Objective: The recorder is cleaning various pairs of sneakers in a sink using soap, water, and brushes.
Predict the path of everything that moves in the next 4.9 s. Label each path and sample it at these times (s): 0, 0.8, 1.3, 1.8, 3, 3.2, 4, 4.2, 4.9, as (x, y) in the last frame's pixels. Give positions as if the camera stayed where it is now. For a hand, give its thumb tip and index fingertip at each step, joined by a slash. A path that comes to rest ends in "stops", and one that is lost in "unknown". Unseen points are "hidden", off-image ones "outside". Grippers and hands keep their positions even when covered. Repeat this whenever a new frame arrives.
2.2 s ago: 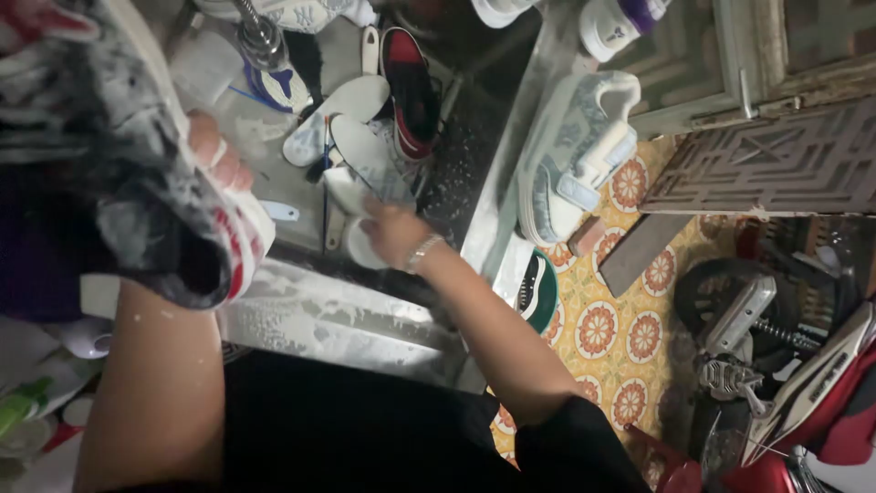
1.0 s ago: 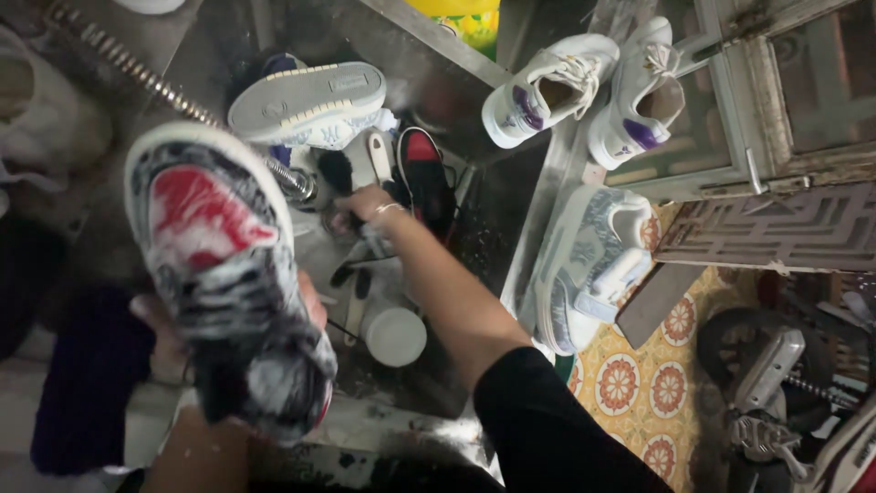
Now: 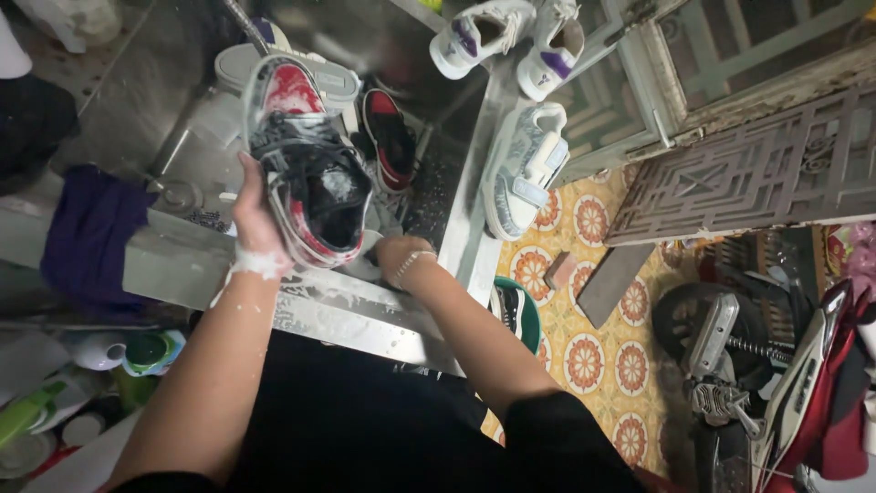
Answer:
red and black sneaker: (308, 164) (382, 194) (383, 198) (379, 183) (383, 174) (366, 155) (384, 186) (388, 190) (371, 173)
black long-handled brush: hidden hidden hidden hidden (438, 244) (411, 248) hidden hidden (421, 239)
left hand: (241, 152)/(295, 138) (355, 187)/(381, 192) (360, 193)/(374, 219) (342, 179)/(355, 165) (337, 173)/(351, 170) (324, 150)/(362, 149) (361, 167)/(380, 173) (367, 176)/(389, 198) (344, 154)/(363, 159)
right hand: (387, 263)/(388, 259) (417, 229)/(427, 230) (431, 239)/(431, 232) (412, 253)/(409, 244) (412, 244)/(409, 243) (402, 257)/(402, 247) (412, 227)/(414, 218) (412, 225)/(413, 222) (412, 246)/(412, 238)

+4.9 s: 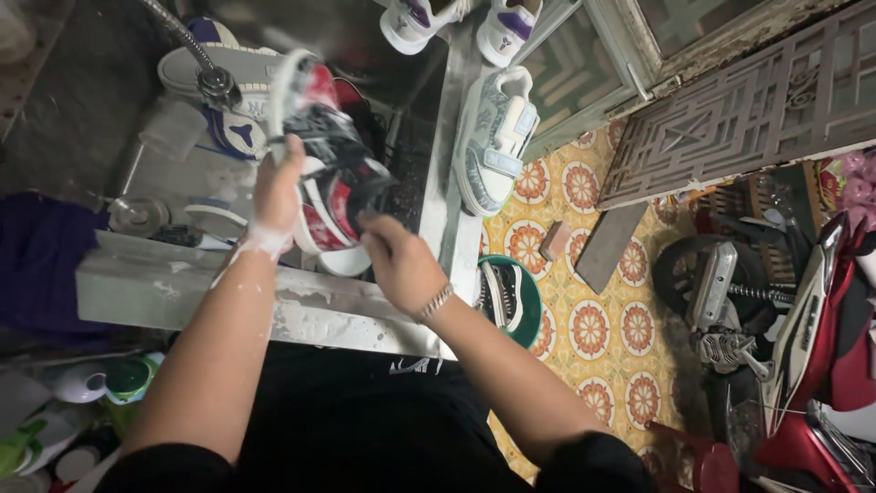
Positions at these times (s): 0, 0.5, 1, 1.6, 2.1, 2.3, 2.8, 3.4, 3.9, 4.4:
red and black sneaker: (323, 153) (346, 174) (341, 175) (351, 184) (359, 191) (362, 189) (362, 171) (340, 158) (351, 172) (336, 158)
black long-handled brush: (367, 212) (396, 215) (381, 254) (387, 275) (399, 278) (412, 244) (400, 250) (378, 245) (398, 229) (388, 230)
left hand: (288, 136)/(313, 140) (319, 168)/(342, 181) (313, 161)/(331, 161) (331, 169)/(343, 181) (343, 171)/(357, 172) (346, 176)/(360, 177) (343, 183)/(352, 176) (302, 146)/(337, 146) (317, 160)/(333, 178) (296, 152)/(304, 147)
right hand: (373, 225)/(374, 217) (376, 232)/(383, 233) (378, 257)/(378, 240) (395, 279)/(385, 255) (425, 279)/(414, 250) (436, 270)/(429, 249) (388, 271)/(375, 271) (383, 258)/(379, 235) (391, 245)/(396, 231) (380, 237)/(380, 214)

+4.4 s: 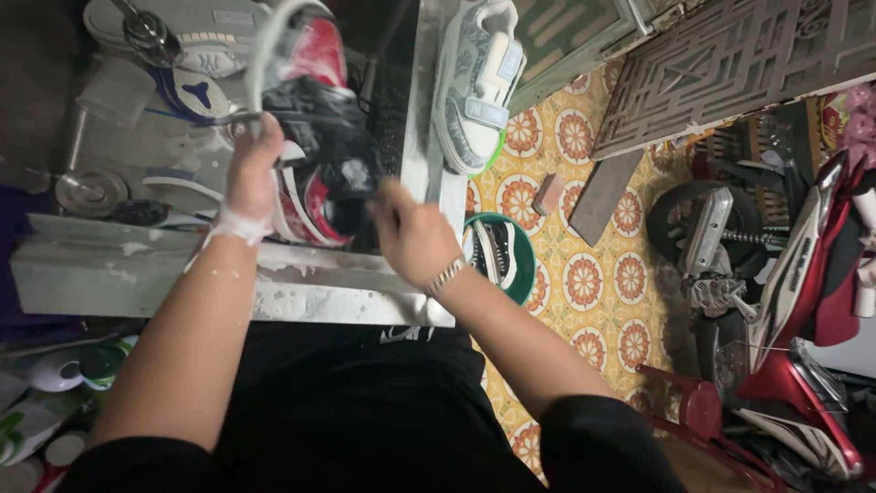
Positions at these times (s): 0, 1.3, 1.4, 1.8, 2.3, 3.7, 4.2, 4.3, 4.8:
red and black sneaker: (312, 123) (315, 143) (300, 141) (324, 242) (360, 293) (339, 309) (253, 302) (213, 312) (204, 236)
black long-handled brush: (375, 200) (358, 214) (341, 224) (364, 255) hidden hidden (443, 198) (399, 203) (302, 190)
left hand: (267, 119)/(276, 113) (264, 121)/(299, 120) (250, 122)/(288, 114) (314, 197)/(342, 206) (285, 300)/(269, 243) (329, 344)/(319, 276) (250, 359)/(188, 300) (222, 373)/(154, 325) (248, 296)/(208, 313)
right hand: (367, 208)/(365, 182) (348, 226)/(344, 210) (355, 236)/(342, 209) (393, 276)/(370, 256) (417, 322)/(366, 299) (389, 332)/(328, 307) (489, 243)/(463, 199) (440, 231)/(414, 202) (307, 206)/(297, 182)

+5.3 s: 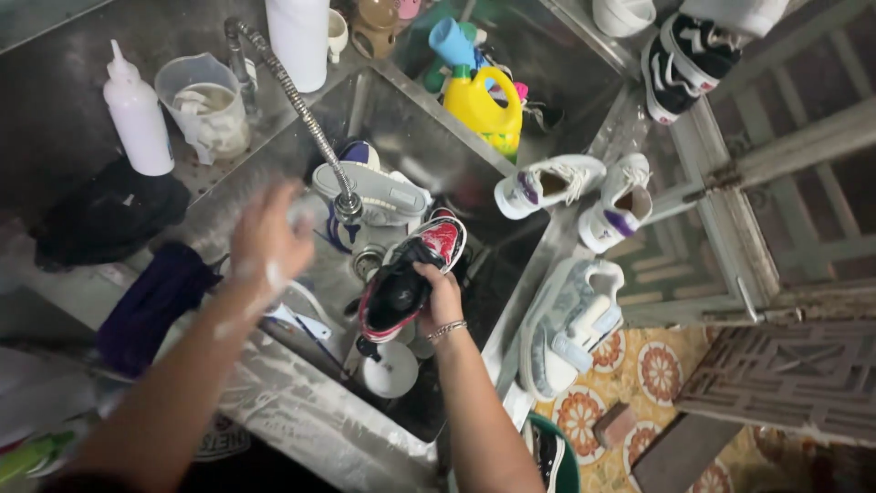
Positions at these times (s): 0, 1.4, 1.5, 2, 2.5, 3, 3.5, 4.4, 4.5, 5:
red and black sneaker: (411, 278) (397, 281) (397, 280) (414, 258) (418, 253) (426, 247) (435, 242) (444, 234) (442, 236) (438, 258)
flexible chrome faucet sprayer: (348, 207) (405, 200) (405, 199) (410, 201) (408, 197) (406, 199) (406, 201) (400, 207) (398, 210) (388, 213)
left hand: (308, 216)/(300, 182) (402, 194)/(417, 188) (405, 195)/(415, 189) (424, 208)/(422, 192) (421, 205)/(421, 191) (424, 211)/(424, 197) (423, 211)/(425, 198) (421, 220)/(422, 202) (419, 223)/(419, 203) (413, 231)/(403, 209)
right hand: (421, 266)/(417, 260) (404, 270)/(407, 250) (405, 270)/(409, 250) (418, 256)/(422, 237) (419, 250)/(426, 231) (431, 244)/(438, 230) (439, 237)/(448, 228) (452, 228)/(462, 222) (452, 231)/(460, 223) (459, 246)/(442, 248)

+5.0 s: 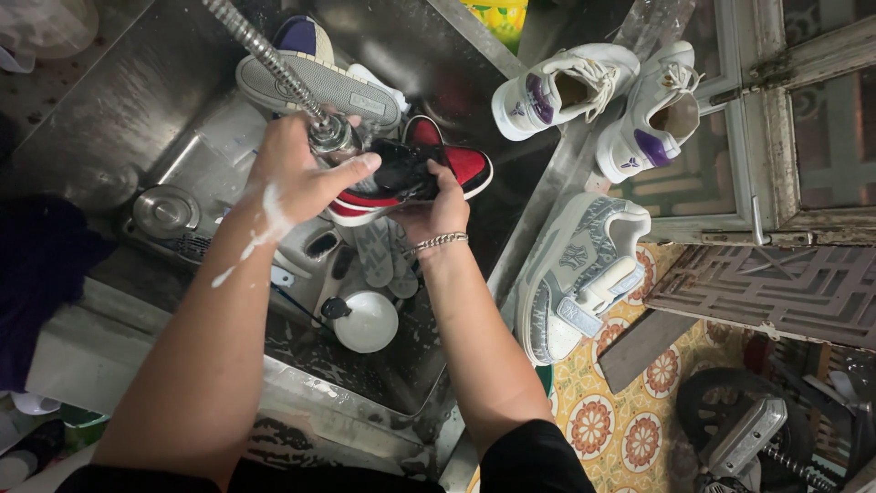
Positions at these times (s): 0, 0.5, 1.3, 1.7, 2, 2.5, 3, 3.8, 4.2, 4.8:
red and black sneaker: (407, 178) (399, 178) (395, 180) (395, 174) (393, 178) (437, 180) (400, 263) (367, 231) (356, 223) (367, 182)
flexible chrome faucet sprayer: (331, 136) (332, 137) (335, 137) (326, 135) (312, 132) (303, 129) (303, 129) (343, 129) (347, 126) (346, 136)
left hand: (372, 164)/(353, 126) (377, 164)/(359, 129) (378, 162)/(357, 132) (361, 162)/(341, 124) (317, 158)/(305, 123) (330, 158)/(335, 156) (344, 172)/(355, 171) (355, 161)/(343, 93) (360, 157)/(349, 91) (363, 174)/(360, 116)
right hand: (434, 163)/(412, 163) (429, 165)/(399, 157) (416, 169)/(396, 165) (424, 169)/(399, 167) (423, 171)/(406, 169) (418, 197)/(468, 181) (380, 255)/(445, 267) (372, 221)/(375, 192) (365, 240)/(374, 185) (374, 189)/(389, 158)

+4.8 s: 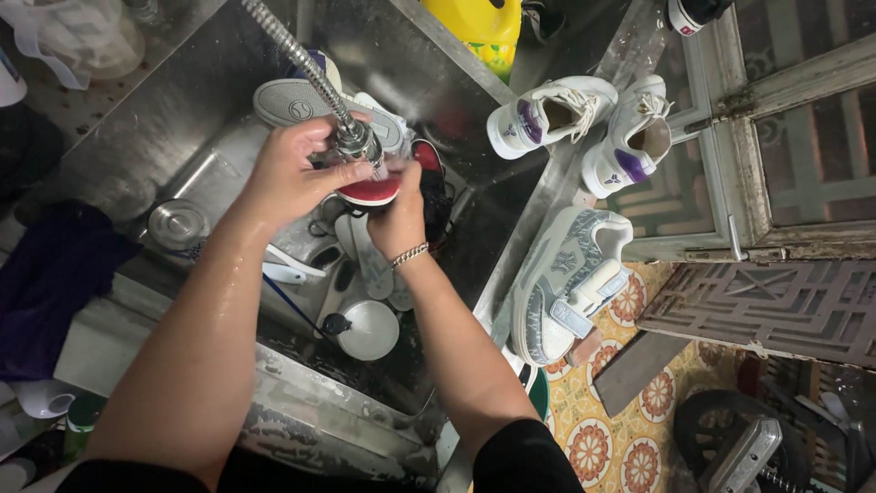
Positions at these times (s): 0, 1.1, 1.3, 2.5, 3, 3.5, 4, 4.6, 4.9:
red and black sneaker: (370, 189) (403, 188) (407, 198) (438, 236) (432, 249) (428, 253) (383, 213) (286, 232) (293, 243)
flexible chrome faucet sprayer: (356, 141) (350, 139) (344, 139) (350, 142) (359, 145) (362, 152) (289, 133) stops
left hand: (369, 174)/(368, 125) (365, 167)/(366, 120) (359, 166)/(358, 120) (362, 159)/(365, 115) (365, 160)/(373, 119) (351, 148)/(365, 118) (296, 161)/(304, 143) (224, 166)/(221, 146) (251, 173)/(263, 156)
right hand: (375, 196)/(390, 167) (390, 204)/(430, 182) (388, 225)/(436, 195) (518, 229)/(511, 228) (516, 233)/(516, 238) (515, 236)/(517, 245) (427, 196)/(419, 173) (335, 241)/(319, 213) (325, 218)/(317, 188)

